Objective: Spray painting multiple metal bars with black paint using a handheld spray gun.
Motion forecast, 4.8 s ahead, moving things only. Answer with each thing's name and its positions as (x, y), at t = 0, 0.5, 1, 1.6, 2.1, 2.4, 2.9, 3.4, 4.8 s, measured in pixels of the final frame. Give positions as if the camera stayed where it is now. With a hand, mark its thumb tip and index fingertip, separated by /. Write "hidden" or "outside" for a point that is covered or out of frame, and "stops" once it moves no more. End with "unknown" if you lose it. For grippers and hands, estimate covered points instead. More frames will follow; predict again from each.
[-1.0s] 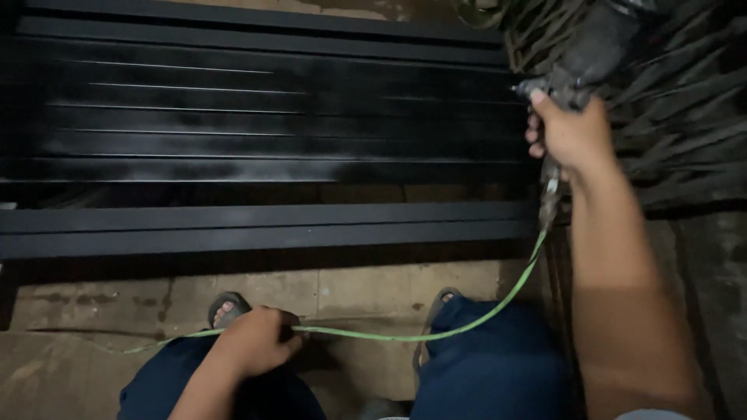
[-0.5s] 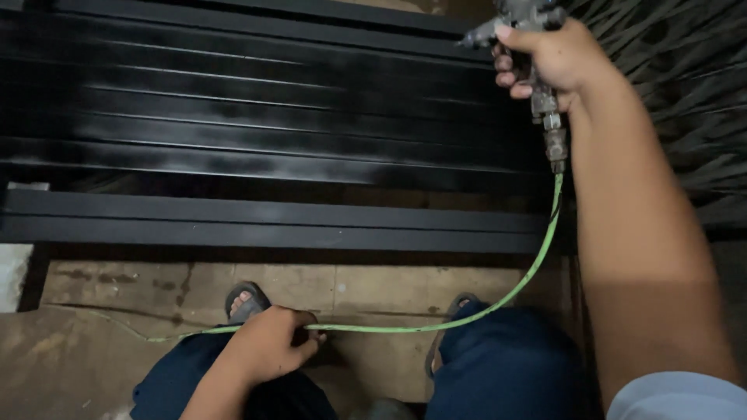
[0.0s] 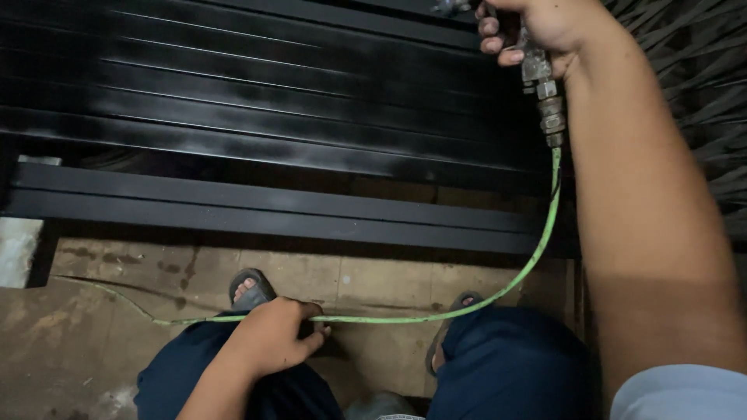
metal spray gun with paint cup: (529, 16) (602, 43) (591, 84) (420, 76) (492, 167) (499, 211) (213, 167) outside (248, 196)
green air hose: (379, 320) (391, 317) (389, 342) (347, 351) (337, 373) (331, 377) (300, 354) (260, 342) (296, 321)
left hand: (324, 335)/(319, 321) (326, 328)/(324, 306) (315, 330)/(313, 313) (280, 349)/(273, 334) (280, 347)/(273, 333) (277, 346)/(274, 334) (255, 344)/(253, 334) (223, 353)/(232, 342) (262, 330)/(269, 318)
right hand: outside/(487, 16) (567, 46)/(577, 61) (556, 89)/(558, 104) (390, 97)/(396, 109) (457, 182)/(457, 189) (463, 216)/(465, 234) (185, 189)/(208, 215) outside (248, 219)/(250, 209)

